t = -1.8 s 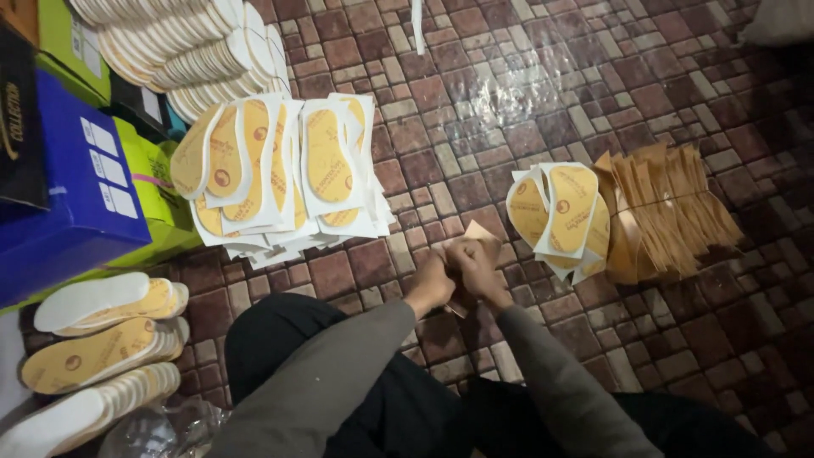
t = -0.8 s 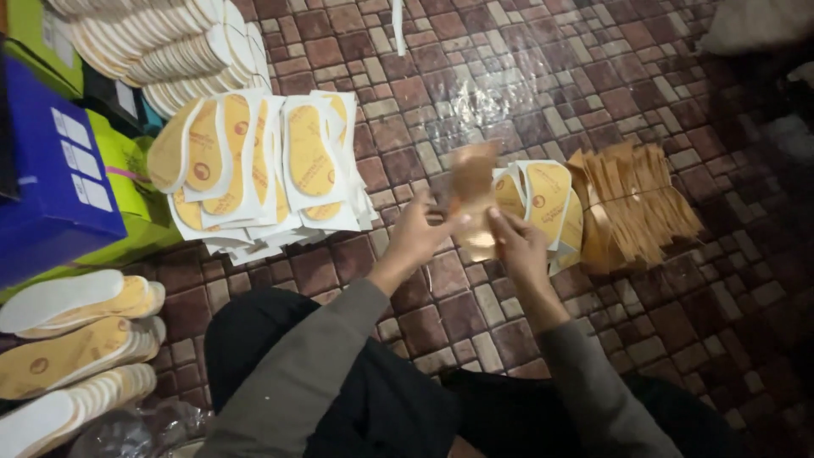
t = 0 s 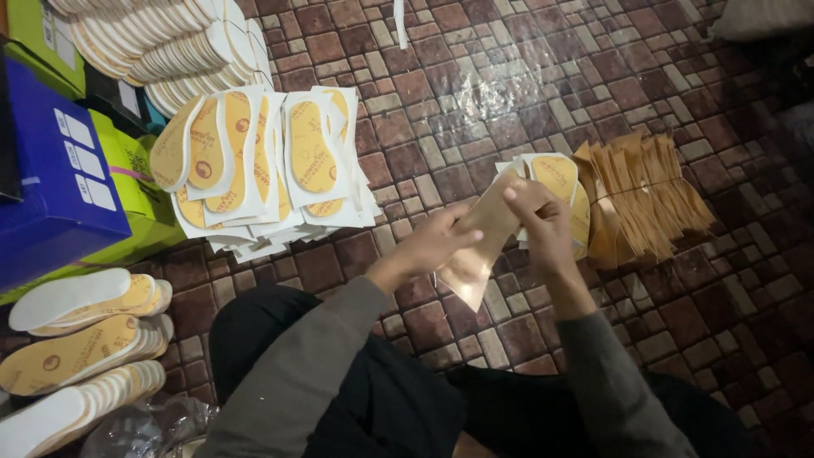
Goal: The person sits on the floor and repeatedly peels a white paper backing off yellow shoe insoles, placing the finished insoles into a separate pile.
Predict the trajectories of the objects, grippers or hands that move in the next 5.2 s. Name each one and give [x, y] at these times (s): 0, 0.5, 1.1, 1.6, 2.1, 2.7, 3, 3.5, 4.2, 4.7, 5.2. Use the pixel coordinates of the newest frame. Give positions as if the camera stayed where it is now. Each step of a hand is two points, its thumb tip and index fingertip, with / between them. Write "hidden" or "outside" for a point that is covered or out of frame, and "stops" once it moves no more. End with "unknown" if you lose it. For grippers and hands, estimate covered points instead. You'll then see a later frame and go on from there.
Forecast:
small yellow insole with copper foil sheet: [485, 237] [469, 219] [480, 241] [472, 246] [455, 253] [443, 261] [447, 257] [453, 258] [458, 252] [448, 260] [451, 216]
left hand: [482, 234]/[485, 217] [470, 231]/[467, 177] [487, 243]/[487, 207] [463, 253]/[453, 238] [426, 268]/[414, 236] [449, 273]/[432, 263] [443, 264]/[429, 257] [427, 268]/[423, 258] [432, 264]/[421, 253] [441, 257]/[428, 256] [426, 194]/[432, 198]
right hand: [507, 200]/[505, 200] [459, 248]/[456, 229] [509, 188]/[518, 176] [500, 206]/[498, 205] [420, 220]/[421, 247] [440, 203]/[436, 220] [458, 189]/[461, 212] [437, 225]/[443, 244] [437, 220]/[436, 240] [455, 193]/[453, 217] [471, 256]/[468, 221]

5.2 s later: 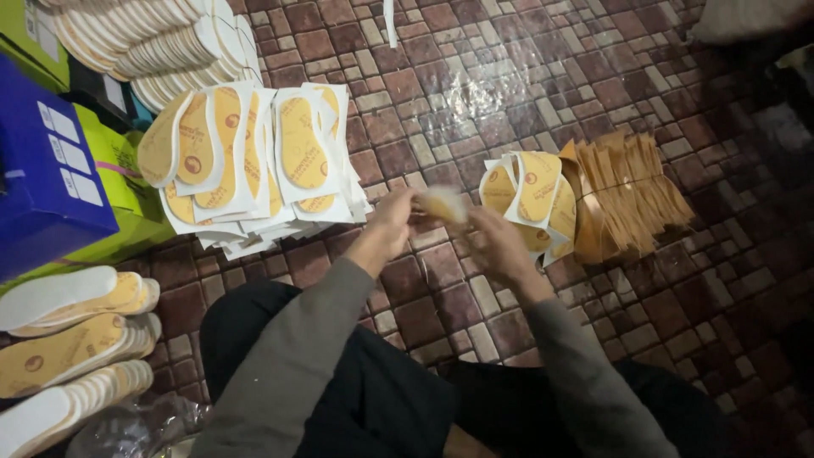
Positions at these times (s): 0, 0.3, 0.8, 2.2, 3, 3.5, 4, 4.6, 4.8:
small yellow insole with copper foil sheet: [444, 209] [554, 186] [540, 208] stops
small yellow insole with copper foil sheet: [301, 144] [301, 144] [301, 144] [464, 236] [472, 252] [473, 251] [469, 232] [465, 249] [471, 245]
left hand: [419, 188]/[425, 192] [444, 201]/[444, 198] [406, 197]/[392, 189] [450, 240]/[460, 223] [474, 241]/[475, 211] [478, 247]/[482, 239] [476, 250]/[480, 222] [475, 258]/[481, 242] [479, 256]/[486, 237]
right hand: [464, 249]/[460, 214] [553, 192]/[579, 171] [363, 156]/[365, 131] [457, 238]/[490, 177] [495, 203]/[496, 193] [494, 203]/[498, 203] [509, 211]/[490, 210] [470, 224]/[460, 205] [477, 219]/[507, 165]

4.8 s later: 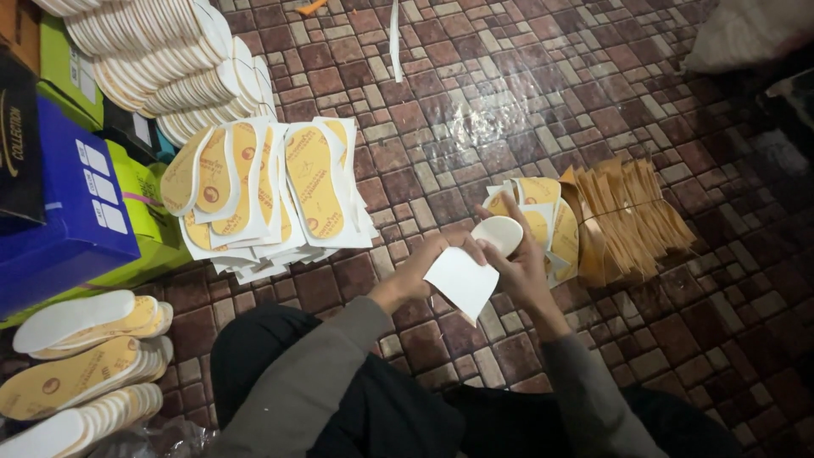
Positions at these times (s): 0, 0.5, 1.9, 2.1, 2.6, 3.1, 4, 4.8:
small yellow insole with copper foil sheet: [473, 267] [468, 269] [451, 276] [446, 279] [453, 262] [450, 265] [455, 266] [471, 265]
left hand: [480, 278]/[486, 260] [475, 279]/[483, 263] [429, 291]/[405, 260] [440, 278]/[406, 253] [430, 279]/[423, 272] [445, 269]/[427, 265] [445, 250]/[447, 239] [488, 270]/[469, 243]
right hand: [477, 243]/[505, 191] [485, 238]/[480, 216] [427, 245]/[432, 270] [431, 226]/[439, 257] [424, 241]/[438, 263] [429, 215]/[435, 235] [462, 264]/[456, 252] [489, 226]/[489, 206]

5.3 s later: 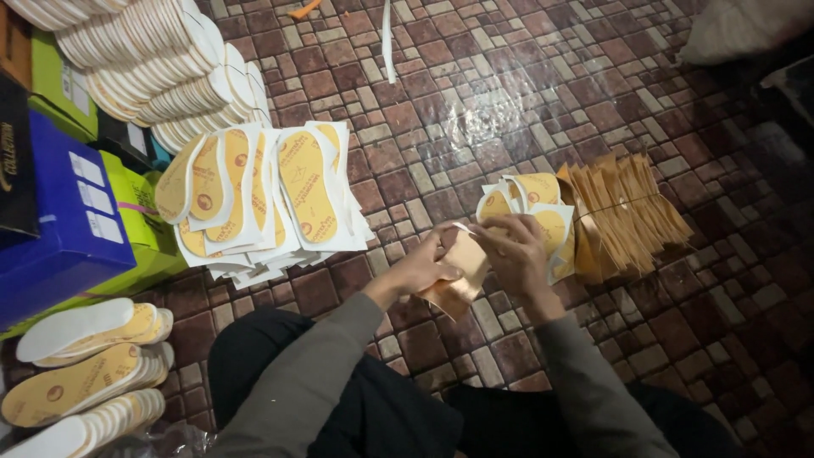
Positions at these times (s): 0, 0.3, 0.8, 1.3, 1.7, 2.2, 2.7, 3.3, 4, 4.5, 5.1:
small yellow insole with copper foil sheet: [460, 270] [461, 272] [461, 270] [464, 270] [455, 271] [439, 273] [434, 282] [440, 279] [429, 249] [526, 221] [499, 242]
left hand: [460, 276]/[457, 224] [463, 267]/[466, 227] [459, 276]/[477, 238] [463, 278]/[463, 227] [443, 290]/[430, 286] [434, 296]/[427, 292] [440, 283]/[427, 289] [437, 285]/[432, 291] [430, 223]/[444, 253] [417, 221]/[416, 222] [315, 201]/[294, 179]
right hand: [477, 234]/[473, 229] [480, 233]/[477, 227] [471, 237]/[470, 228] [473, 227]/[479, 219] [469, 236]/[474, 235] [428, 250]/[433, 267] [433, 224]/[439, 243] [449, 220]/[449, 242] [458, 279]/[453, 252] [522, 229]/[565, 193] [323, 229]/[323, 192]

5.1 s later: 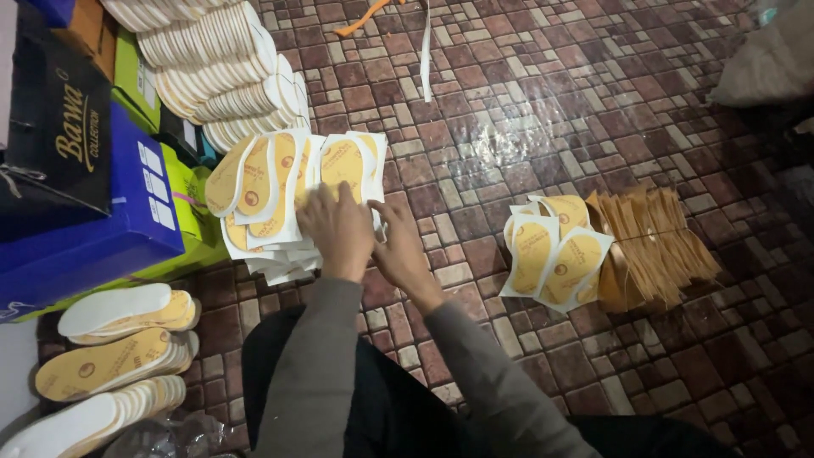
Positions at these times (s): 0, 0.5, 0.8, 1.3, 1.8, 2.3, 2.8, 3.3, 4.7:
large yellow insole with copper foil sheet: [343, 182] [368, 183] [446, 216] [497, 268] [505, 282] [502, 271] [453, 219] [497, 275] [488, 258]
left hand: [360, 208]/[343, 185] [387, 216]/[365, 178] [451, 217]/[438, 198] [480, 214]/[476, 243] [505, 266]/[508, 251] [509, 274]/[500, 244] [471, 230]/[458, 208] [484, 286]/[489, 265] [490, 267]/[489, 246]
right hand: [365, 235]/[368, 200] [384, 241]/[388, 207] [461, 241]/[460, 216] [489, 256]/[507, 237] [542, 230]/[547, 238] [546, 223]/[551, 232] [503, 265]/[501, 249] [524, 236]/[532, 221] [501, 295]/[486, 272]

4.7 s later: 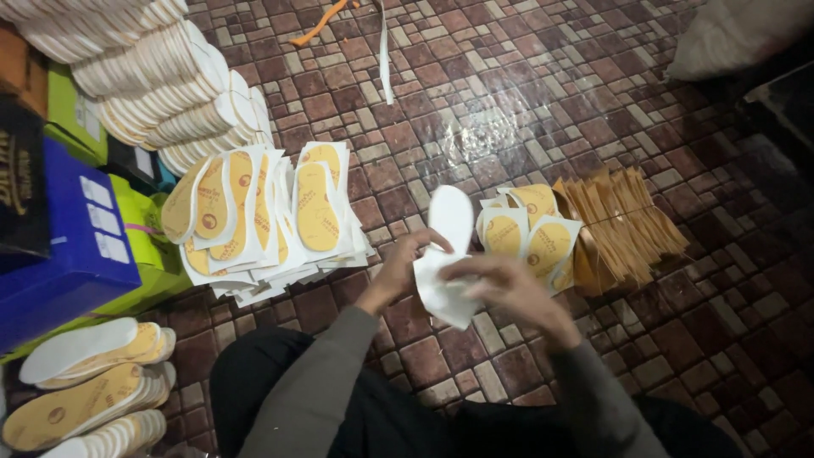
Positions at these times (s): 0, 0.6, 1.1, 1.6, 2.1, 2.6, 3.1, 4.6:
large yellow insole with copper foil sheet: [448, 256] [452, 286] [451, 282] [455, 286] [456, 284] [452, 278] [438, 284] [438, 284]
left hand: [452, 264]/[449, 243] [463, 279]/[468, 269] [459, 277]/[462, 269] [456, 291]/[462, 274] [457, 297]/[464, 276] [452, 291]/[452, 266] [432, 295]/[407, 272] [426, 301]/[414, 294]
right hand: [454, 292]/[440, 271] [477, 246]/[463, 243] [460, 254]/[467, 233] [475, 238]/[475, 218] [481, 245]/[500, 203] [464, 256]/[467, 242] [456, 247]/[452, 275] [410, 259]/[424, 283]

